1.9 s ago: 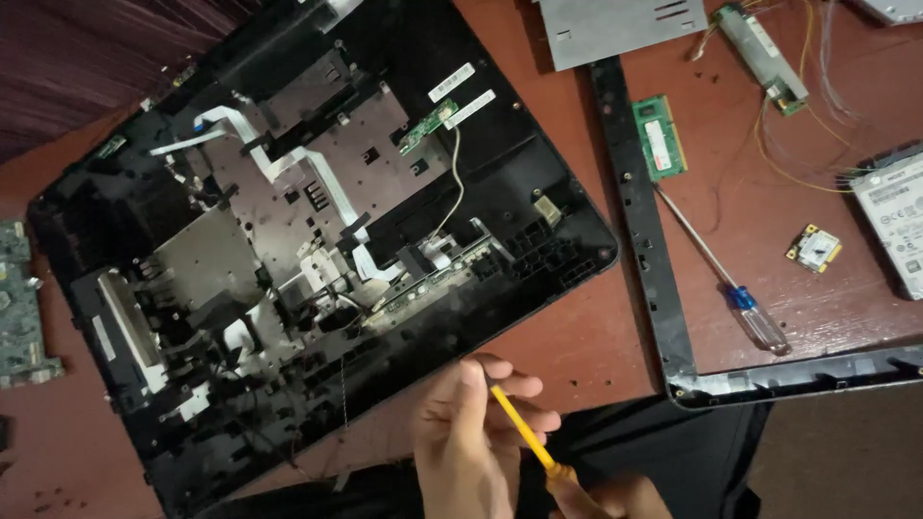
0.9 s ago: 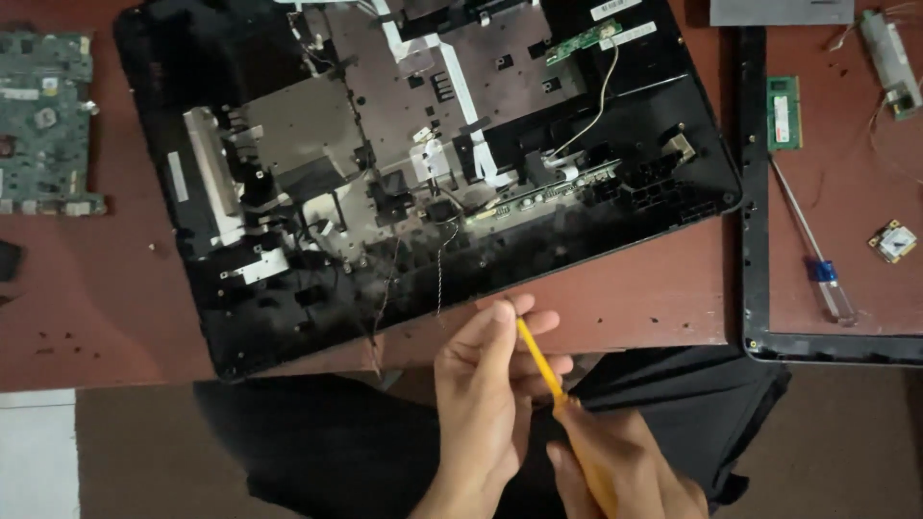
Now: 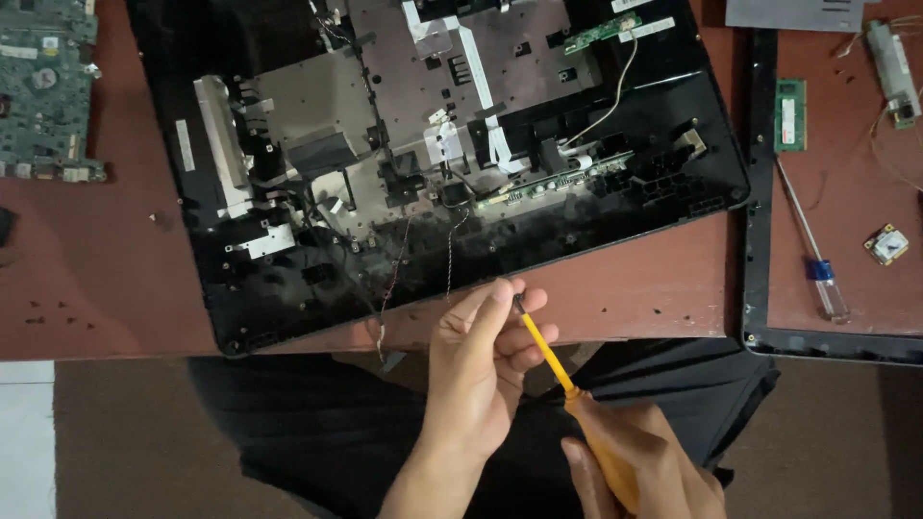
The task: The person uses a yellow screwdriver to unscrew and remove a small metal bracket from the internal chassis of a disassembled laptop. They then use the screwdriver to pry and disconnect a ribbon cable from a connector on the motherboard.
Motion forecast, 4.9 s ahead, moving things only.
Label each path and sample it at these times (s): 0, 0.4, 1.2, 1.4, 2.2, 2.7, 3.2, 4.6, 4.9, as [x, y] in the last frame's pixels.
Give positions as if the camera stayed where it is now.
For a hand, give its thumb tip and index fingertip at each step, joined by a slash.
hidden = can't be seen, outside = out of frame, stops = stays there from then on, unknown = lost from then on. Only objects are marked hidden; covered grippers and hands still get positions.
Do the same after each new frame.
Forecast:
yellow screwdriver: [577, 401] [586, 414] [582, 409] [567, 382] [514, 272] [507, 253] [500, 251] [502, 268] [501, 266]
left hand: [504, 286]/[526, 285] [499, 287]/[510, 274] [521, 309]/[513, 270] [511, 287]/[501, 244] [450, 216]/[461, 197] [433, 205]/[427, 229] [434, 203]/[428, 224] [457, 178]/[436, 220] [449, 178]/[428, 223]
right hand: [574, 428]/[574, 392] [587, 440]/[583, 402] [566, 424]/[567, 359] [549, 401]/[549, 327] [529, 353]/[524, 277] [513, 327]/[516, 256] [508, 321]/[513, 251] [507, 281]/[510, 287] [511, 290]/[513, 295]

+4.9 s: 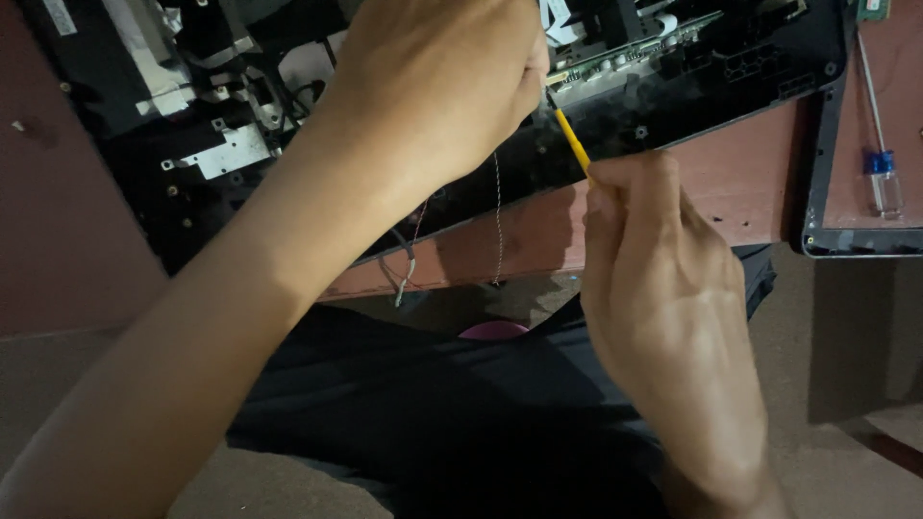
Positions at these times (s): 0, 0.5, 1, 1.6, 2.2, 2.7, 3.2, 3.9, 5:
yellow screwdriver: [586, 167] [605, 188] [703, 329] [559, 387] [572, 425] [569, 417] [565, 397] [556, 392] hidden
tiny black screw: hidden [556, 108] [634, 221] hidden hidden hidden hidden hidden hidden
left hand: [489, 49]/[471, 114] [520, 66]/[507, 91] [609, 231]/[621, 205] [564, 351]/[567, 349] [600, 358]/[610, 388] [607, 340]/[626, 358] [601, 312]/[632, 299] [615, 310]/[640, 309] [592, 295]/[612, 317]
right hand: [600, 198]/[604, 204] [621, 227]/[628, 224] [730, 339]/[697, 311] [603, 389]/[601, 354] [637, 377]/[631, 365] [635, 366]/[626, 337] [600, 164]/[620, 146] [592, 97]/[597, 97] [587, 115]/[602, 104]

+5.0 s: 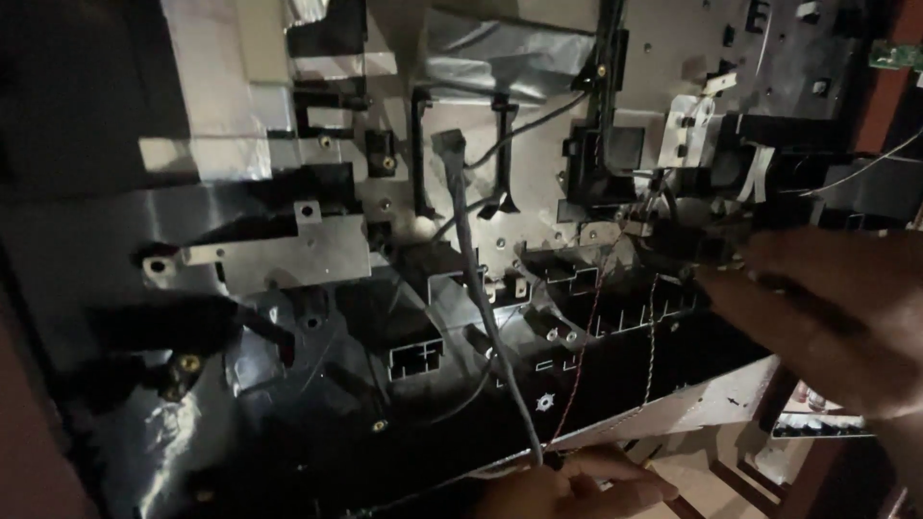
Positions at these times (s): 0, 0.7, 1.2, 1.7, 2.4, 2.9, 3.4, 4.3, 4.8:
black laptop chassis: [519, 180] [519, 180] [519, 180] [519, 180] [519, 180] [507, 185] [512, 162] [617, 40] [617, 40]
left hand: [663, 480]/[677, 507] [652, 476]/[652, 486] [649, 469]/[650, 480] [640, 463]/[644, 475] [640, 476]/[648, 478] unknown
right hand: [716, 289]/[728, 278] [710, 275]/[717, 259] [698, 279]/[725, 262] [724, 302]/[670, 267] [720, 305]/[743, 272] [722, 294]/[699, 279] [714, 272]/[699, 256] outside/[838, 514] [753, 508]/[752, 506]

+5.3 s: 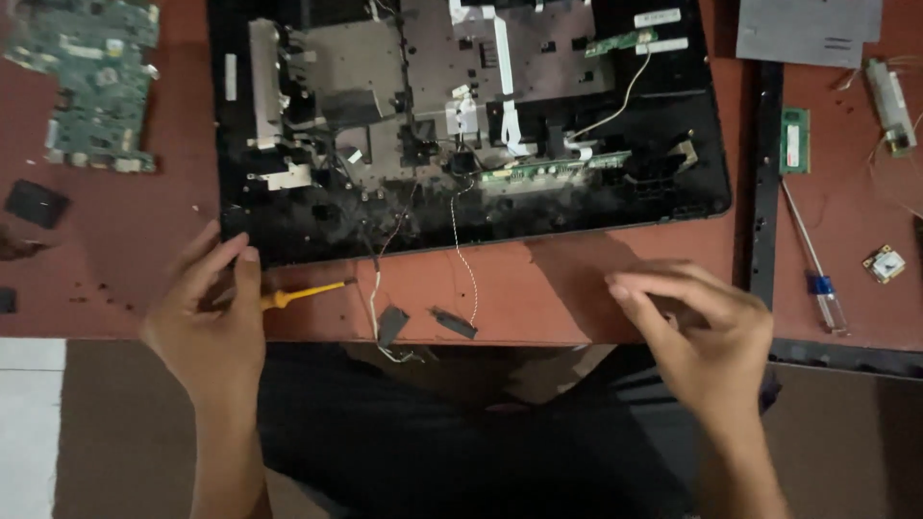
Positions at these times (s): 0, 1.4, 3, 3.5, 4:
black laptop chassis: [461, 94] [300, 217] stops
left hand: [244, 247]/[238, 236] [509, 178]/[517, 183] [455, 225]/[446, 219] [487, 183]/[471, 175] [418, 175]/[395, 205]
right hand: [620, 288]/[616, 280] [510, 175]/[535, 134] unknown

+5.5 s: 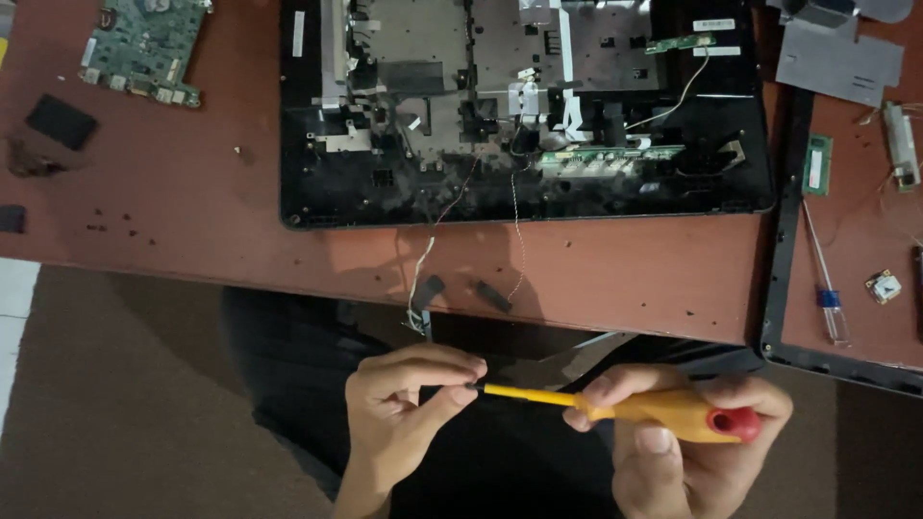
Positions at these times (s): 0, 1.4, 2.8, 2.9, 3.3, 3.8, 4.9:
yellow screwdriver: [620, 408] [694, 416] [576, 258] [580, 251] [586, 232] [585, 234] [595, 235]
tiny black screw: [472, 386] hidden [584, 171] [583, 168] hidden hidden hidden
left hand: [475, 385]/[473, 377] [488, 375]/[502, 363] [602, 138]/[591, 149] [605, 135]/[598, 144] [584, 148]/[578, 139] [583, 155]/[581, 145] [578, 179]/[591, 167]
right hand: [658, 420]/[707, 397] [716, 429]/[761, 409] [553, 269]/[580, 268] [556, 266]/[590, 262] [568, 247]/[604, 248] [568, 249]/[609, 250] [588, 250]/[619, 257]

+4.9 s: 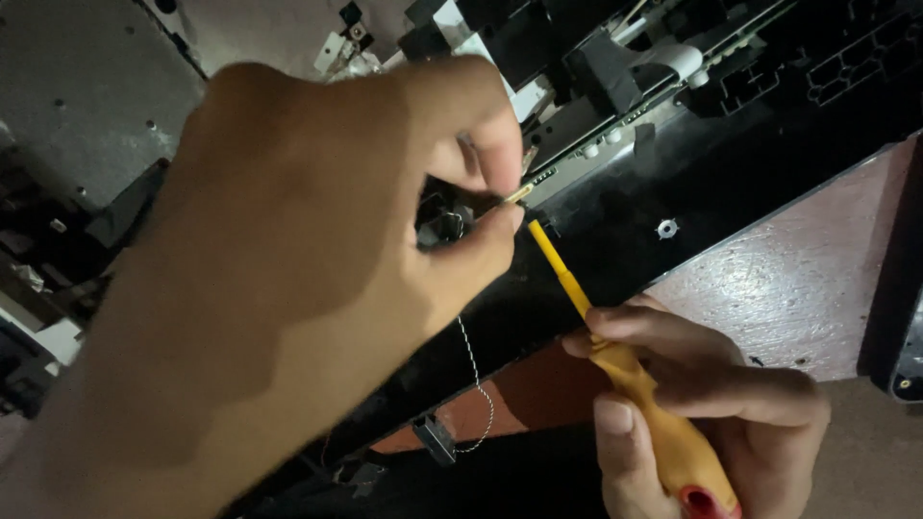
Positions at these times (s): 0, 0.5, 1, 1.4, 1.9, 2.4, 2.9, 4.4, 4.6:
yellow screwdriver: [617, 360] [611, 354] [750, 503] outside outside outside [708, 475] [597, 416] [588, 392]
tiny black screw: hidden hidden [560, 314] outside outside outside hidden hidden hidden
left hand: [534, 240]/[547, 192] [537, 309]/[564, 254] [550, 373]/[586, 318] outside outside [680, 493]/outside [499, 265]/[518, 217] [538, 378]/[589, 327] [533, 364]/[577, 305]
right hand: [617, 402]/[682, 398] [609, 398]/[683, 400] outside outside outside outside [696, 512]/outside [569, 458]/[601, 371] [566, 442]/[599, 353]

